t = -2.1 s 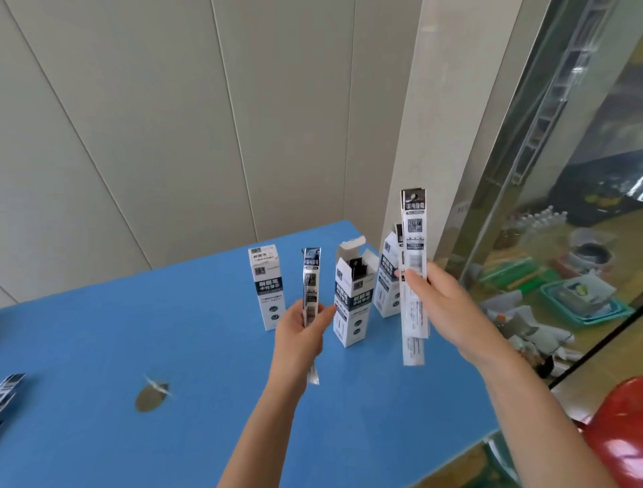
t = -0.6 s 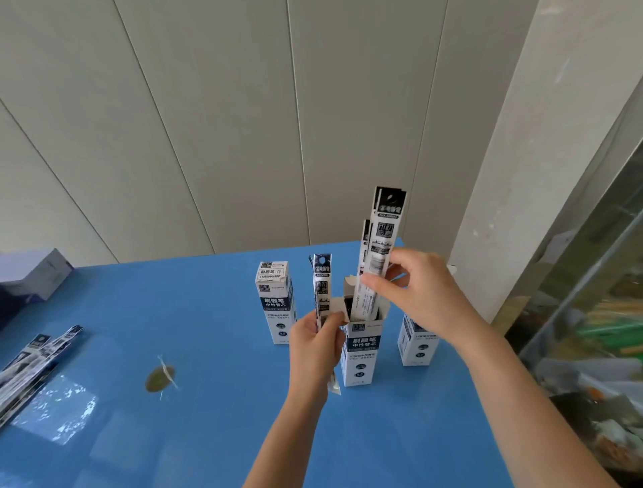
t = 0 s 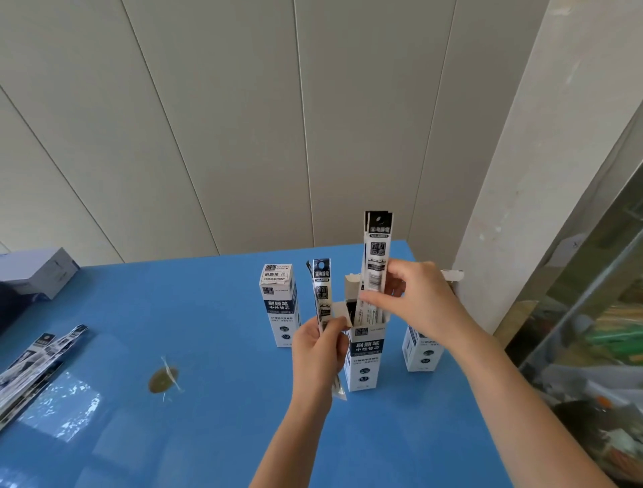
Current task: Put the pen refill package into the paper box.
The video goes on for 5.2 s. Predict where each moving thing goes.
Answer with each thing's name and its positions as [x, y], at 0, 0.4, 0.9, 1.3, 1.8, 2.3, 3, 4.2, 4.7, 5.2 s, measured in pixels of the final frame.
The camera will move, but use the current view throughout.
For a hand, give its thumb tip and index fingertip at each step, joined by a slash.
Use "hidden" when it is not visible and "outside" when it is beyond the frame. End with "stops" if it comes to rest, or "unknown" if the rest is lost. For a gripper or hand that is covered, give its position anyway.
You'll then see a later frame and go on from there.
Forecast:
bunch of pen refill packages: [375, 270] [369, 298] [367, 306] [361, 311] [361, 313] [364, 312] [364, 312] hidden hidden hidden
bunch of pen refill packages: [325, 322] [323, 322] [324, 322] [322, 323] [324, 323] [324, 323] [318, 292] [352, 282] [364, 294] [363, 310]
left hand: [343, 320]/[342, 331] [341, 320]/[341, 330] [342, 319]/[343, 328] [340, 320]/[340, 329] [343, 321]/[340, 333] [346, 316]/[332, 335] [326, 284]/[355, 300] [366, 298]/[369, 296] [371, 298]/[372, 295] [376, 308]/[377, 308]
right hand: [357, 295]/[367, 291] [354, 315]/[366, 310] [356, 307]/[359, 298] [359, 311]/[359, 308] [362, 316]/[358, 314] [361, 316]/[356, 309] [364, 360]/[380, 293] [352, 352]/[356, 320] stops

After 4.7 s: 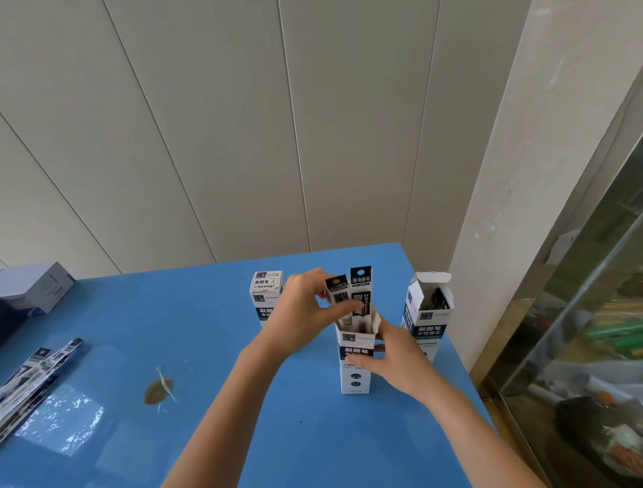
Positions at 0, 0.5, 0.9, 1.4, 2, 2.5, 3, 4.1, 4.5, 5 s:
bunch of pen refill packages: [353, 299] [352, 315] [354, 318] [359, 320] [359, 321] [352, 316] [352, 316] hidden hidden hidden
bunch of pen refill packages: hidden hidden hidden hidden hidden hidden hidden outside [2, 396] outside
left hand: [358, 303]/[358, 300] [364, 313]/[364, 312] [364, 315]/[360, 318] [362, 318]/[350, 325] [354, 318]/[365, 318] [287, 352]/[287, 336] [197, 458]/[202, 439] outside outside outside
right hand: [343, 357]/[347, 326] [343, 357]/[349, 328] [342, 358]/[348, 327] [343, 359]/[347, 327] [344, 362]/[350, 327] [365, 380]/[369, 346] [283, 452]/[278, 447] outside/[15, 425] outside/[49, 378] [25, 378]/[14, 396]

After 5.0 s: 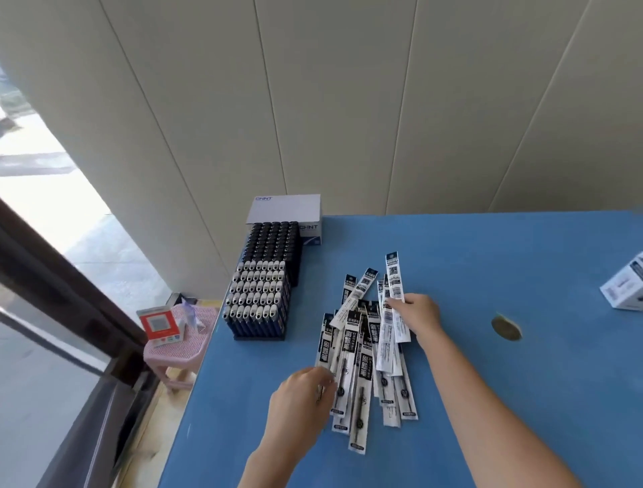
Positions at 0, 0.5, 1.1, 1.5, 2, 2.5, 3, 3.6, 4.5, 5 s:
bunch of pen refill packages: [394, 310] [426, 336] [414, 356] [436, 374] outside outside outside outside outside outside
bunch of pen refill packages: [344, 332] [349, 328] [328, 345] [340, 361] [596, 461] outside outside outside outside outside
left hand: [332, 375]/[335, 378] [360, 357]/[344, 348] [334, 335]/[333, 349] [358, 350]/[349, 357] [600, 436]/[618, 448] outside outside outside outside outside
right hand: [387, 298]/[401, 313] [429, 323]/[432, 340] [412, 340]/[404, 351] [431, 353]/[424, 352] outside outside outside outside outside outside

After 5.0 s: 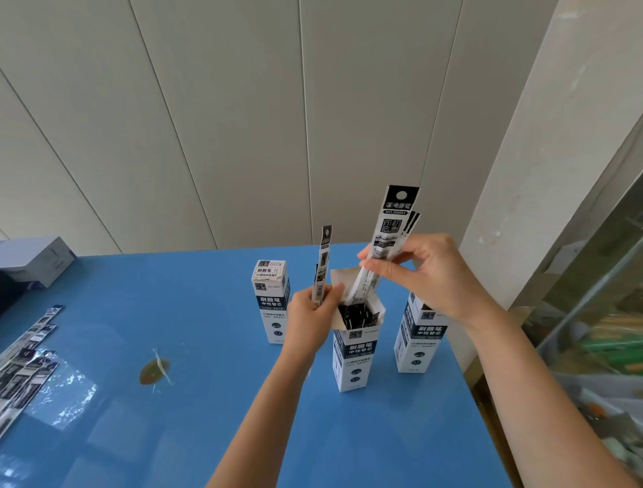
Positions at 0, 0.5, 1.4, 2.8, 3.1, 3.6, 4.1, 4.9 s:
bunch of pen refill packages: [382, 248] [367, 256] [356, 283] [361, 303] [359, 304] [359, 313] [358, 314] [354, 314]
bunch of pen refill packages: [318, 293] [317, 294] [317, 294] [318, 293] [316, 293] [319, 295] [318, 296] [292, 326]
left hand: [340, 283]/[346, 305] [340, 283]/[345, 305] [337, 284]/[346, 303] [341, 281]/[341, 306] [340, 281]/[338, 307] [342, 283]/[345, 310] [343, 282]/[343, 310] [308, 299]/[322, 299]
right hand: [366, 262]/[359, 254] [354, 271]/[348, 266] [341, 309]/[344, 303] [346, 306]/[349, 300] [349, 299]/[340, 297] [354, 302]/[342, 310] [348, 303]/[340, 302] [372, 297]/[359, 282]

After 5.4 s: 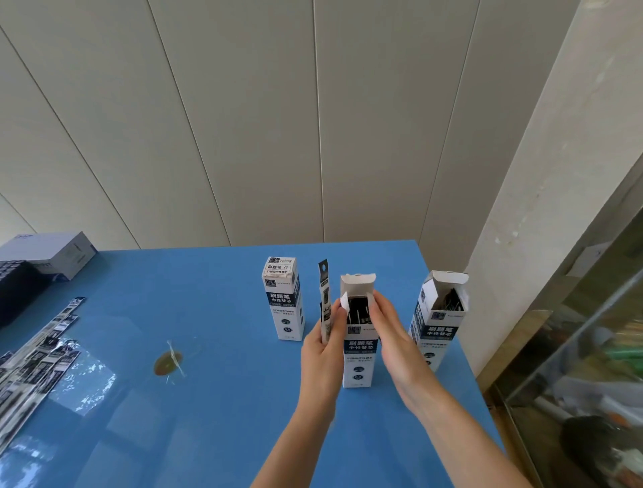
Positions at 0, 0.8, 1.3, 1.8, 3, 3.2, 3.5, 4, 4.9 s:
bunch of pen refill packages: [325, 327] [333, 323] [331, 322] [336, 320] [341, 314] [344, 314] [347, 315] [344, 319] [330, 321]
left hand: [347, 306]/[361, 301] [358, 309]/[363, 298] [354, 305]/[369, 299] [358, 304]/[362, 283] [359, 296]/[378, 298] [359, 303]/[377, 299] [361, 308]/[378, 292] [360, 310]/[367, 294] [353, 315]/[361, 290]
right hand: [368, 301]/[355, 285] [380, 288]/[354, 282] [371, 303]/[356, 292] [372, 304]/[355, 290] [372, 306]/[360, 292] [373, 305]/[359, 294] [375, 297]/[361, 300] [373, 300]/[357, 298] [350, 329]/[360, 295]

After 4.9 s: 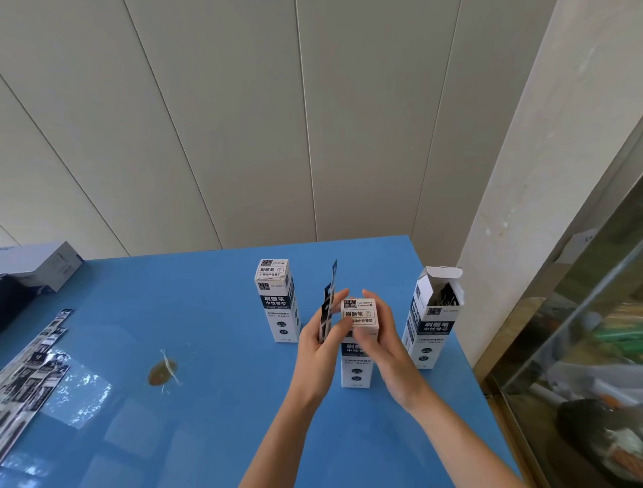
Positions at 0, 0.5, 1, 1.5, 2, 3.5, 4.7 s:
bunch of pen refill packages: [325, 323] [281, 327] [314, 323] [416, 261] [426, 251] [435, 262] hidden
white and navy paper box: [358, 343] [340, 334] [346, 329] stops
left hand: [348, 315]/[355, 290] [297, 314]/[306, 322] [335, 308]/[363, 322] [459, 254]/[468, 262] [466, 247]/[468, 245] [470, 263]/[460, 268] [397, 350]/[398, 349]
right hand: [346, 330]/[354, 295] [338, 353]/[342, 314] [366, 377]/[372, 327] [458, 347]/[464, 313] [420, 327]/[426, 292] [421, 329]/[426, 299] [424, 361]/[440, 309]

